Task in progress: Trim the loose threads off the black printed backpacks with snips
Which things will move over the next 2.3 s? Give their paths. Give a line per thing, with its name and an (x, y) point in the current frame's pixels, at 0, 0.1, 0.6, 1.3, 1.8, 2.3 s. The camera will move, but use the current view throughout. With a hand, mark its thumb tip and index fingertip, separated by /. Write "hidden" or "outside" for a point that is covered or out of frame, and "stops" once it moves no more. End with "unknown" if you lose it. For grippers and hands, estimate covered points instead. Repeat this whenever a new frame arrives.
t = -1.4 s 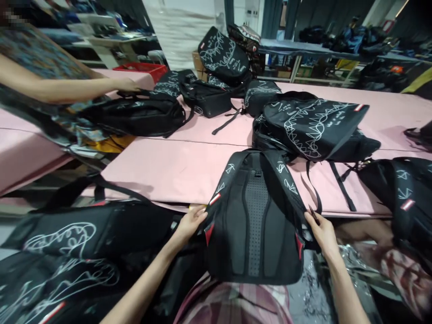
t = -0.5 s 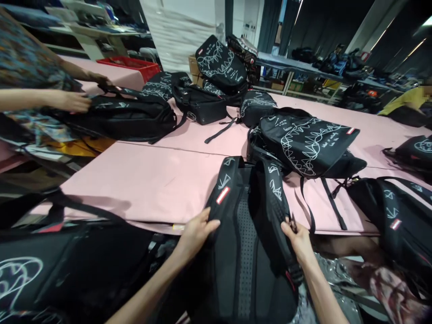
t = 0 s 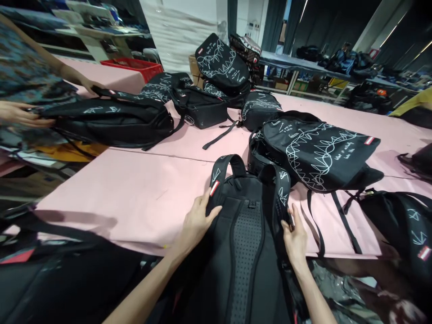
black printed backpack: (242, 252) (241, 253) (246, 261) (248, 267) (237, 278) (240, 280)
thread snips: (291, 221) (283, 217) (313, 197) (310, 200) (266, 266) (269, 261)
left hand: (217, 205)/(210, 188) (218, 202)/(209, 185) (200, 184)/(203, 189) (205, 185)/(212, 187) (223, 263)/(218, 269) (223, 261)/(220, 265)
right hand: (286, 222)/(293, 206) (283, 220)/(284, 203) (302, 199)/(299, 198) (301, 202)/(295, 206) (267, 270)/(265, 247) (264, 265)/(265, 247)

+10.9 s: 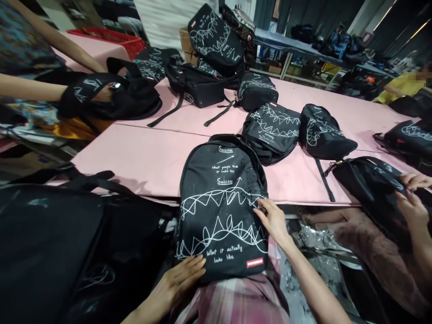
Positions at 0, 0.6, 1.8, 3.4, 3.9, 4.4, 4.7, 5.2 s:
black printed backpack: (223, 212) (227, 206) (236, 204) (230, 170) (233, 193) (235, 209) (236, 210) (240, 212)
thread snips: (261, 208) (263, 243) (276, 184) (288, 188) (288, 188) (288, 188) (286, 186) hidden
left hand: (190, 280)/(208, 272) (232, 229)/(238, 221) (252, 191)/(246, 201) unknown
right hand: (255, 209)/(255, 202) (258, 237)/(252, 238) (278, 187)/(279, 183) (295, 191)/(287, 180) unknown

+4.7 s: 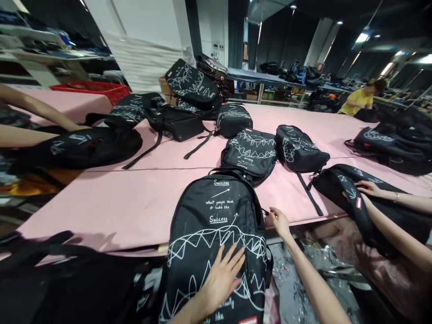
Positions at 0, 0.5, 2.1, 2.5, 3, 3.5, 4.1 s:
black printed backpack: (217, 252) (218, 255) (229, 262) (233, 264) (211, 280) (222, 259) (227, 268)
thread snips: (267, 212) hidden (272, 218) (274, 213) (282, 212) (262, 271) (248, 234)
left hand: (236, 274)/(247, 259) (193, 188)/(194, 187) (186, 230)/(181, 237) (202, 216)/(194, 230) (161, 226)/(172, 248) (192, 286)/(188, 296) (230, 258)/(235, 257)

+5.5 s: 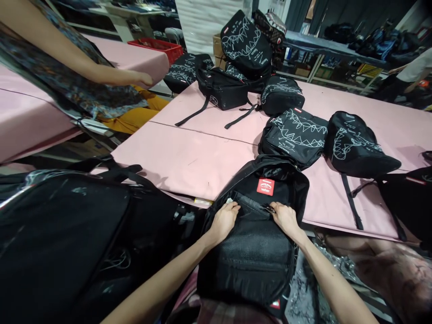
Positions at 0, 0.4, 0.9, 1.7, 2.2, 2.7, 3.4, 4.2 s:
thread snips: (271, 210) (255, 197) hidden hidden hidden (293, 214) (327, 222) (326, 223)
left hand: (234, 210)/(239, 207) (238, 218)/(246, 211) (236, 218)/(245, 210) (236, 217)/(245, 210) (237, 217)/(244, 209) (264, 204)/(268, 198) (274, 197)/(276, 188) (268, 211)/(266, 208)
right hand: (272, 209)/(271, 210) (254, 200)/(257, 193) (241, 195)/(241, 193) (239, 196)/(238, 194) (239, 192)/(238, 191) (297, 214)/(292, 208) (313, 216)/(313, 215) (311, 218)/(312, 216)

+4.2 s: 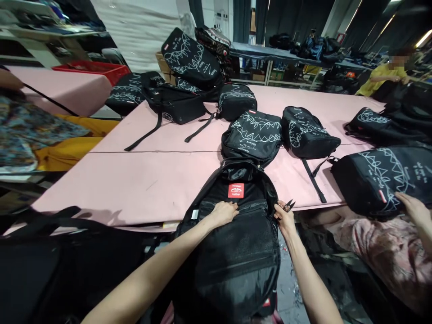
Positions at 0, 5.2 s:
black printed backpack: (233, 243) (182, 198)
left hand: (238, 211)/(237, 209) (213, 234)/(219, 199)

